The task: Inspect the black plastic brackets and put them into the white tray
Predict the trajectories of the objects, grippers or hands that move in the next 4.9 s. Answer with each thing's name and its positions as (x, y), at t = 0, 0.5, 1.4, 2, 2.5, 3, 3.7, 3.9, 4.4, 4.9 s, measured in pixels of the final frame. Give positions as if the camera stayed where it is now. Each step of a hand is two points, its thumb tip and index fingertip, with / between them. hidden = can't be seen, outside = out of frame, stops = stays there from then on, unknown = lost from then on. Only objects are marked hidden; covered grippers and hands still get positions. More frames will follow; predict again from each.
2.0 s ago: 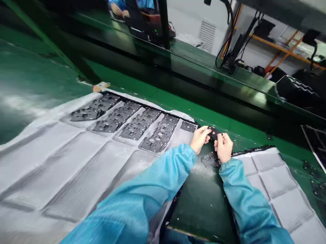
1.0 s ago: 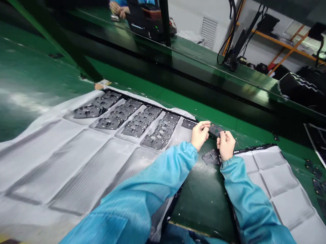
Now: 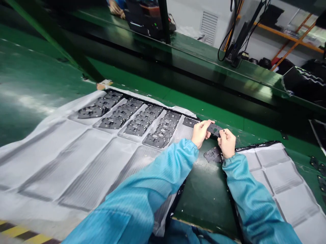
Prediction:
black plastic bracket: (214, 129) (214, 132) (215, 133) (198, 118) (197, 127) (191, 125) stops
black plastic bracket: (212, 155) (212, 155) (212, 155) (212, 155) (215, 147) (219, 136) (217, 140) stops
left hand: (211, 122)/(214, 123) (212, 127)/(213, 126) (213, 127)/(214, 125) (196, 115)/(196, 111) (193, 124)/(198, 123) (216, 138)/(212, 128) (215, 141)/(212, 135) (215, 141)/(210, 136) (214, 139)/(206, 135) (213, 137)/(205, 133)
right hand: (221, 130)/(221, 136) (220, 131)/(221, 135) (222, 132)/(220, 130) (231, 128)/(228, 127) unknown

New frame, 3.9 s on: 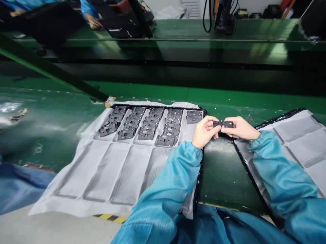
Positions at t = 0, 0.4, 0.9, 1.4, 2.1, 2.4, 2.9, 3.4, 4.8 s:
black plastic bracket: (223, 125) (221, 124) (221, 124) (219, 122) (221, 123) (219, 123) (221, 124) (221, 124) (216, 121)
left hand: (223, 127)/(217, 122) (221, 125)/(212, 123) (220, 123)/(211, 121) (216, 122)/(208, 119) (219, 127)/(208, 120) (219, 127)/(213, 122) (218, 126)/(214, 126) (218, 126)/(214, 127) (215, 121)/(209, 121)
right hand: (222, 130)/(225, 130) (222, 127)/(225, 129) (221, 127)/(225, 129) (221, 121)/(220, 121) (228, 121)/(226, 121) (229, 121)/(227, 122) (228, 120)/(226, 123) (228, 120)/(226, 123) (224, 118)/(222, 115)

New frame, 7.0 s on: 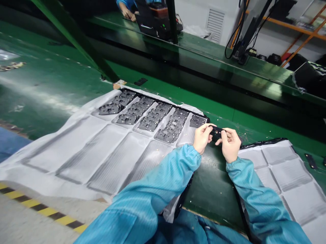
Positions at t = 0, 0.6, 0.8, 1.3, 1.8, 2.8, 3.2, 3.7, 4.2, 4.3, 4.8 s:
black plastic bracket: (216, 133) (216, 133) (216, 131) (217, 132) (217, 133) (192, 124) (195, 123) stops
black plastic bracket: hidden hidden hidden hidden hidden (235, 138) (235, 137) (222, 133) (219, 137) stops
left hand: (213, 127)/(215, 127) (212, 127)/(215, 127) (213, 129)/(216, 127) (210, 125)/(212, 122) (214, 126)/(216, 126) (189, 122)/(190, 120) (211, 130)/(212, 130) (228, 142)/(226, 132) (223, 140)/(220, 142) stops
right hand: (223, 132)/(223, 131) (222, 132)/(223, 131) (223, 132)/(223, 131) (226, 130)/(226, 130) (224, 131)/(224, 131) (236, 142)/(238, 136) (233, 141)/(237, 134) (227, 129)/(228, 137) (224, 131)/(223, 130) stops

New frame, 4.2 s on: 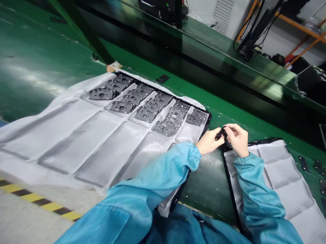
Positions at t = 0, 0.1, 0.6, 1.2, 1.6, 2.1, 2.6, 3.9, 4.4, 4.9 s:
left hand: (224, 138)/(221, 139) (224, 138)/(220, 140) (224, 138)/(220, 140) (223, 138)/(225, 137) (222, 137)/(226, 138) (225, 141)/(227, 143) (220, 126)/(219, 123) (212, 121)/(211, 127) stops

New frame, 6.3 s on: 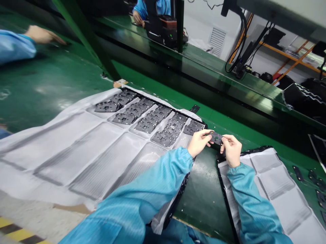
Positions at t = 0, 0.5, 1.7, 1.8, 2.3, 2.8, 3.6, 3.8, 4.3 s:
black plastic bracket: (216, 138) (213, 140) (194, 123) (187, 123) (191, 132) stops
black plastic bracket: hidden hidden (222, 154) (222, 154) (222, 154) (223, 136) (218, 140) stops
left hand: (213, 136)/(213, 133) (211, 133)/(211, 134) (190, 120)/(192, 119) (185, 119)/(186, 117) (195, 129)/(195, 126) (221, 137)/(219, 138) (224, 143)/(217, 142) stops
right hand: (223, 138)/(223, 137) (219, 139)/(218, 139) (229, 142)/(229, 138) (231, 147)/(231, 142) (217, 158)/(223, 149) (221, 142)/(223, 135) (226, 138)/(223, 140) stops

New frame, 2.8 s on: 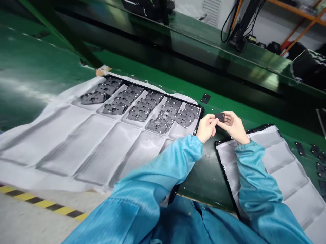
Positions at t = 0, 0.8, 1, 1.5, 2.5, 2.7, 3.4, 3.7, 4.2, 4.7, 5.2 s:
black plastic bracket: (220, 118) (215, 123) (215, 122) (215, 123) (216, 123) (216, 123) (216, 123) (215, 123) (212, 120) stops
left hand: (219, 120)/(217, 121) (222, 125)/(215, 125) (222, 125)/(214, 126) (221, 125)/(213, 126) (223, 126)/(214, 127) (223, 127)/(215, 128) (223, 126)/(215, 127) (222, 125)/(214, 126) (221, 120)/(212, 121) stops
right hand: (218, 125)/(221, 117) (224, 120)/(221, 122) (224, 120)/(221, 121) (225, 122)/(221, 122) (224, 121)/(223, 123) (225, 122)/(223, 123) (225, 122)/(221, 124) (227, 124)/(221, 122) (228, 117)/(227, 118) (222, 119)/(221, 119) (222, 120)/(221, 119)

